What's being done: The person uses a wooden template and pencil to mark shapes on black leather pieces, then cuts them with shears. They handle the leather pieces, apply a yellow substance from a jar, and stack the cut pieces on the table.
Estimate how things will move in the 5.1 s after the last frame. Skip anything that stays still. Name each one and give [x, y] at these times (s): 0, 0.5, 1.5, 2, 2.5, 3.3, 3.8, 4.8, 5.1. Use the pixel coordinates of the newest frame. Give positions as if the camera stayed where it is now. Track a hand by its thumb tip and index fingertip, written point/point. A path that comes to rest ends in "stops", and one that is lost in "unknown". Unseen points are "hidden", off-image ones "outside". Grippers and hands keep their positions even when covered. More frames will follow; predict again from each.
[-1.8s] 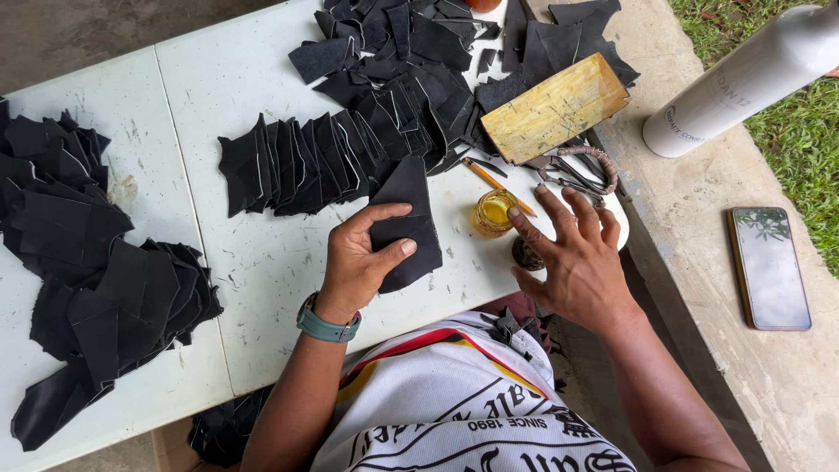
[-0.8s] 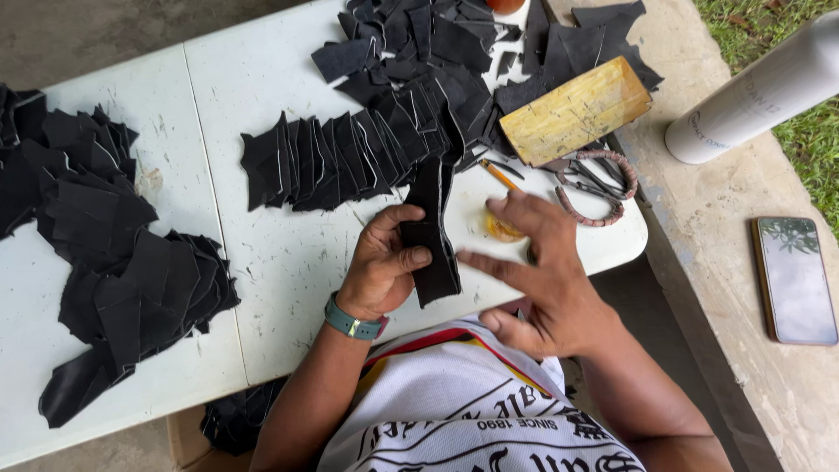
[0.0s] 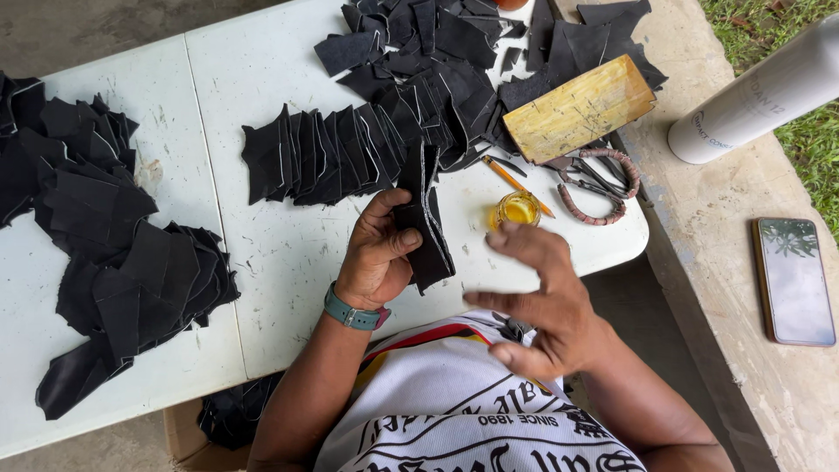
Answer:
small stack of black leather pieces: [423, 220] [421, 222] [427, 242] [431, 249] [432, 250] [430, 245] [428, 248] [428, 246] [417, 237]
left hand: [416, 236]/[407, 195] [412, 234]/[405, 193] [418, 256]/[418, 216] [420, 265]/[423, 226] [423, 264]/[427, 227] [422, 257]/[424, 219] [416, 263]/[422, 225] [419, 259]/[423, 222] [406, 249]/[409, 210]
right hand: [491, 350]/[469, 300] [470, 330]/[461, 281] [462, 286]/[454, 214] [505, 234]/[503, 162] [462, 264]/[459, 191] [462, 311]/[453, 245] [459, 282]/[455, 216] [456, 301]/[442, 253] [437, 355]/[416, 307]

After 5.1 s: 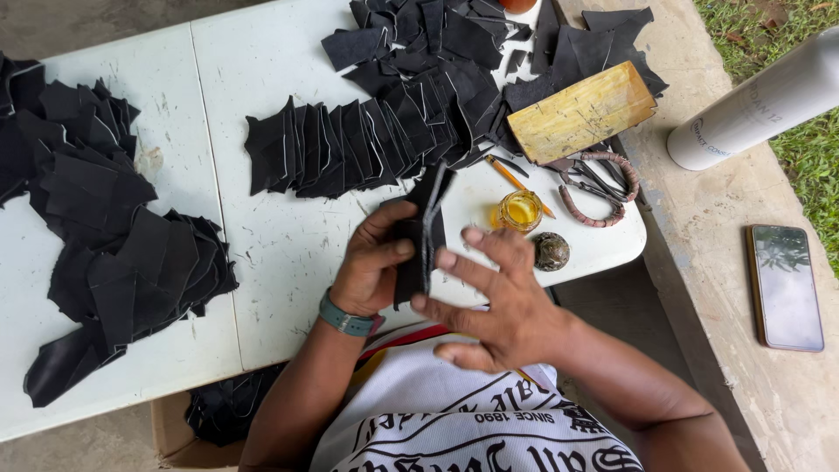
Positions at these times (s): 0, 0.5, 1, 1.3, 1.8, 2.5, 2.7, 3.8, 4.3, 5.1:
small stack of black leather pieces: [418, 236] [335, 251] [341, 249] stops
small stack of black leather pieces: [266, 151] [266, 151] [266, 151] [270, 144] [253, 134] [474, 196] [466, 222] [475, 263] [476, 266] [446, 219]
left hand: [407, 248]/[411, 209] [335, 253]/[333, 218] [341, 255]/[310, 216] [291, 161]/[269, 141] [257, 145]/[244, 131] [471, 238]/[454, 192] [458, 237]/[447, 200] [439, 281]/[511, 274] [441, 286]/[470, 280] [452, 239]/[417, 164]
right hand: [437, 353]/[417, 305] [505, 281]/[511, 229] [479, 286]/[486, 233] [470, 291]/[473, 240] [474, 284]/[480, 237] [484, 195]/[536, 124] [476, 220]/[516, 154] [533, 244]/[526, 208] [545, 259]/[537, 226] [493, 216]/[499, 161]

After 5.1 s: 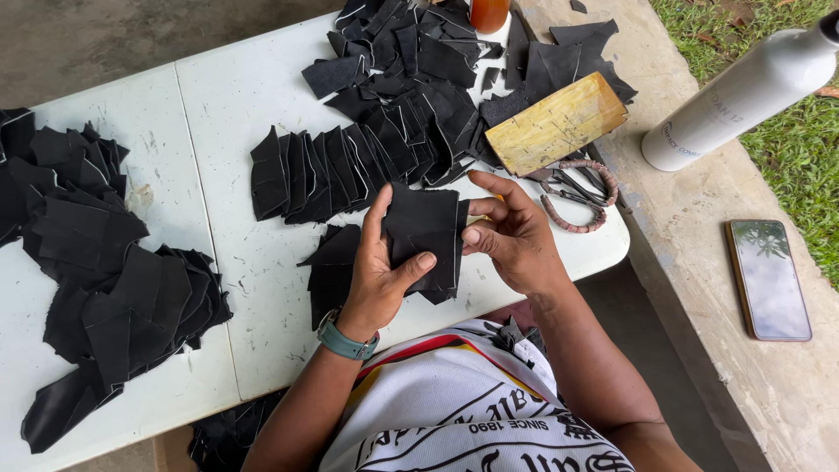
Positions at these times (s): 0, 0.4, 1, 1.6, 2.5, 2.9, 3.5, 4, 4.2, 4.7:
small stack of black leather pieces: [425, 239] [426, 240] [426, 245] [418, 251] [401, 257] [415, 257] [433, 254] [429, 254] [428, 256] [424, 260]
left hand: [431, 258]/[394, 187] [440, 253]/[398, 189] [416, 248]/[420, 250] [416, 258]/[418, 212] [395, 263]/[399, 219] [406, 265]/[408, 230] [429, 263]/[434, 228] [425, 262]/[430, 230] [421, 264]/[427, 231] [419, 266]/[426, 235]
right hand: [471, 232]/[474, 179] [466, 228]/[469, 178] [460, 229]/[470, 176] [484, 247]/[475, 202] [500, 240]/[497, 204] [490, 257]/[497, 227] [495, 309]/[469, 246] [479, 271]/[470, 218] [480, 268]/[468, 213] [472, 270]/[463, 216]

